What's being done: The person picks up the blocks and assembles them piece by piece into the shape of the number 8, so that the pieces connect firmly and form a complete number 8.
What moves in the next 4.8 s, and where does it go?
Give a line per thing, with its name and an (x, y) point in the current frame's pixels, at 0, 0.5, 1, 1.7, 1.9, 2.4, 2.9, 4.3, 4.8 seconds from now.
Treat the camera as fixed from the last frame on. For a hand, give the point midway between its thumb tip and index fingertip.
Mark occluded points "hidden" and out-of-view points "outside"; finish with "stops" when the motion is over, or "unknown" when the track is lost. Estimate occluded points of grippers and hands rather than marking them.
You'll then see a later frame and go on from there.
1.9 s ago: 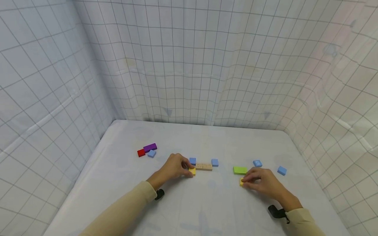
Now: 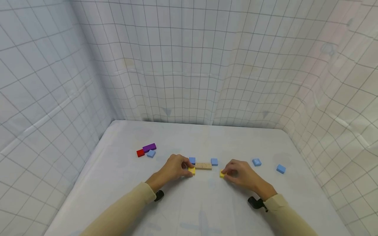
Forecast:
small yellow square block: (223, 174) (218, 172) (217, 172) stops
right hand: (218, 176) (214, 174) (212, 174) (211, 173) (211, 173) (211, 173) (210, 173) (222, 166) (234, 161)

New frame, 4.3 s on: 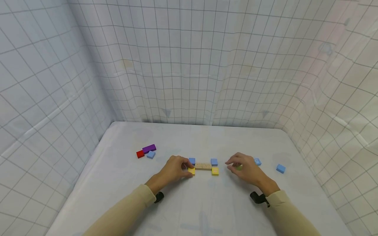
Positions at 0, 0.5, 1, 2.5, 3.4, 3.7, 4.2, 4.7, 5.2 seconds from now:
small light blue square block: (258, 162) (258, 162) (258, 162) (257, 164) (256, 169) (255, 171) (254, 175) (251, 178) (247, 182)
right hand: (221, 167) (233, 161) (242, 160) (249, 165) (248, 171) (248, 173) (247, 176) (244, 180) (240, 183)

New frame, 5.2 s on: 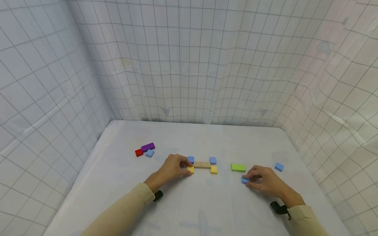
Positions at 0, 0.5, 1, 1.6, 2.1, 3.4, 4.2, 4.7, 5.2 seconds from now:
small light blue square block: (245, 180) (238, 182) (226, 182) (217, 179) (215, 178) stops
left hand: (186, 171) (186, 170) (186, 170) (186, 170) (186, 170) (186, 171) (186, 170) (185, 170) (171, 156)
right hand: (239, 182) (232, 182) (220, 182) (212, 180) stops

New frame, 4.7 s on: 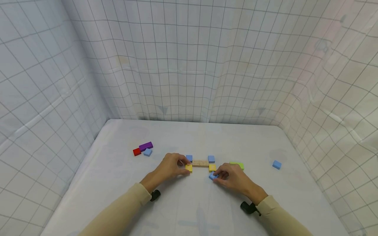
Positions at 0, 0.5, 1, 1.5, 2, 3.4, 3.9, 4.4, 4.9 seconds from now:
small light blue square block: (148, 152) (148, 152) (148, 152) (149, 154) (156, 158) (183, 178) (186, 178) stops
left hand: (184, 169) (169, 155) (146, 152) (145, 156) (151, 161) (176, 182) (180, 181) (181, 180) (182, 179)

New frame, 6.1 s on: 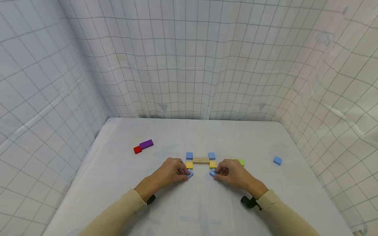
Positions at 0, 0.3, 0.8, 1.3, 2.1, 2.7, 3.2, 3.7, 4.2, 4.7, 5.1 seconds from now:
lime green rectangular block: (241, 162) (241, 162) (237, 162) (237, 163) (232, 173) (229, 176) (225, 182) (219, 185) (213, 187) (208, 185) (205, 182)
right hand: (209, 176) (210, 176) (226, 164) (231, 165) (227, 173) (224, 178) (220, 184) (214, 188) (208, 190) (204, 188) (201, 185)

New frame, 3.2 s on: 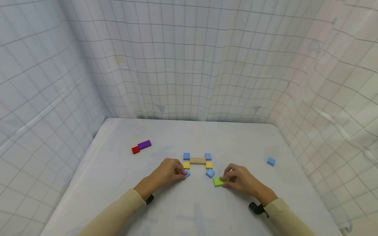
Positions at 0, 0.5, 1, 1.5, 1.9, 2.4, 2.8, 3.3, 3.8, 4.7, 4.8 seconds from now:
lime green rectangular block: (220, 182) (214, 184) (208, 186) (204, 185) (201, 181) (198, 178) stops
right hand: (216, 183) (210, 187) (204, 189) (200, 188) (197, 184) (194, 180) (193, 179) (193, 179) (193, 178) (194, 176) (197, 174)

